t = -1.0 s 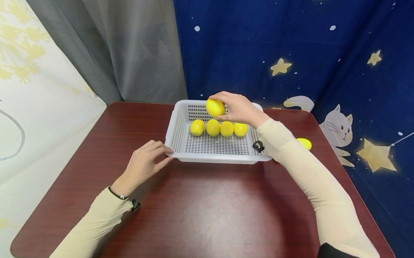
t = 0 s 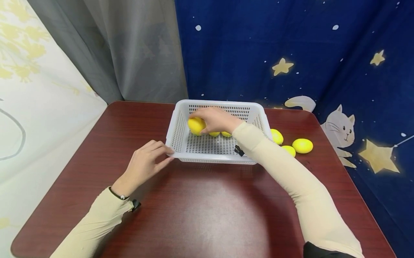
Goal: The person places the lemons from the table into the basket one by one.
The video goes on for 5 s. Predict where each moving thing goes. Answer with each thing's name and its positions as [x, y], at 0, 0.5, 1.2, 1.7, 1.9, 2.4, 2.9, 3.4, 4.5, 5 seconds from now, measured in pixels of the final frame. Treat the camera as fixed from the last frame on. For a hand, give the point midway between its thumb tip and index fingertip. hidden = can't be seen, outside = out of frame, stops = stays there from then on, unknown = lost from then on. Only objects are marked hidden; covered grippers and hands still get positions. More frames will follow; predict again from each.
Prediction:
yellow lemon: [197, 125] [194, 128] [192, 133] [190, 136] [190, 137] stops
right hand: [191, 126] [188, 129] [186, 134] [185, 137] [185, 138] [185, 139] [185, 139] [187, 136] [202, 134] [227, 129]

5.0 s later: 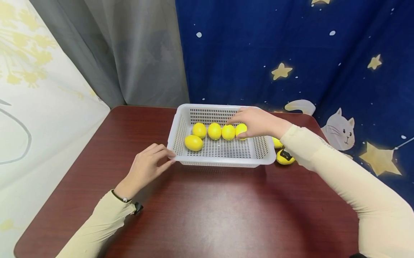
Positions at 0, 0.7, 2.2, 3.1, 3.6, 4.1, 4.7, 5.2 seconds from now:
yellow lemon: [277, 142] [277, 142] [276, 139] [277, 139] [277, 138] [277, 138] [277, 138] [281, 129]
right hand: [228, 132] [262, 121] [268, 140] [271, 138] [271, 138] [272, 138] [270, 139] [277, 129]

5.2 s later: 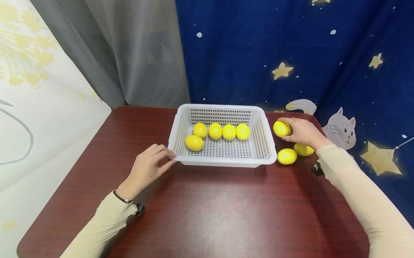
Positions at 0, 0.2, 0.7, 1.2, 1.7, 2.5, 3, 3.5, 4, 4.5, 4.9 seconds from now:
yellow lemon: [282, 129] [285, 124] [283, 118] [268, 113] [246, 115] [222, 118] [214, 119] [211, 127] [210, 132] [211, 136] [210, 137]
right hand: [278, 129] [280, 125] [278, 119] [263, 114] [241, 117] [218, 120] [209, 121] [206, 128] [206, 134] [206, 138] [205, 139]

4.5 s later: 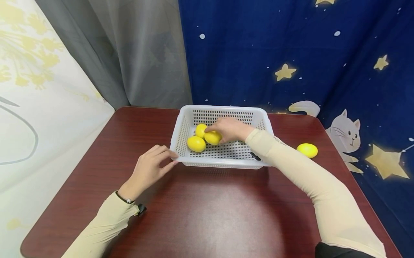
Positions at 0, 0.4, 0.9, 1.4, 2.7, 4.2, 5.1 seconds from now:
right hand: [208, 139] [207, 140] [207, 143] [207, 143] [210, 127] [242, 129] [268, 128]

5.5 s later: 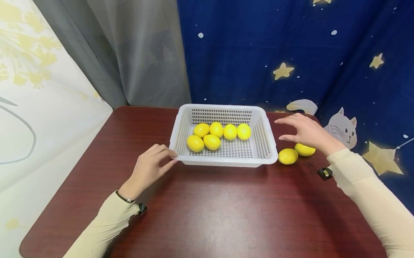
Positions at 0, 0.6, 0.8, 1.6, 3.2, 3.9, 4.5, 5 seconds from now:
yellow lemon: [288, 156] [288, 156] [288, 156] [288, 156] [288, 155] [289, 148] [287, 135] [283, 130]
right hand: [276, 131] [283, 143] [283, 147] [283, 154] [280, 155] [283, 147] [280, 135] [275, 130]

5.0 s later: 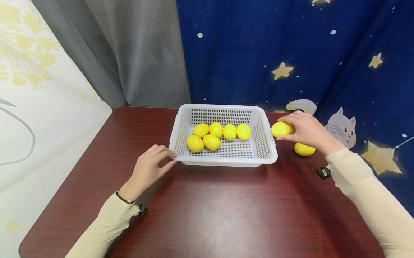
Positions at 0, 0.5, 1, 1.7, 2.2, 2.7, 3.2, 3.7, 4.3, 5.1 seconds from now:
yellow lemon: [282, 130] [266, 126] [252, 126] [238, 129] [233, 129] [226, 129] [221, 128] [221, 132] [223, 136] [224, 141]
right hand: [275, 130] [260, 128] [246, 129] [231, 131] [226, 132] [220, 131] [217, 129] [217, 134] [219, 138] [219, 142]

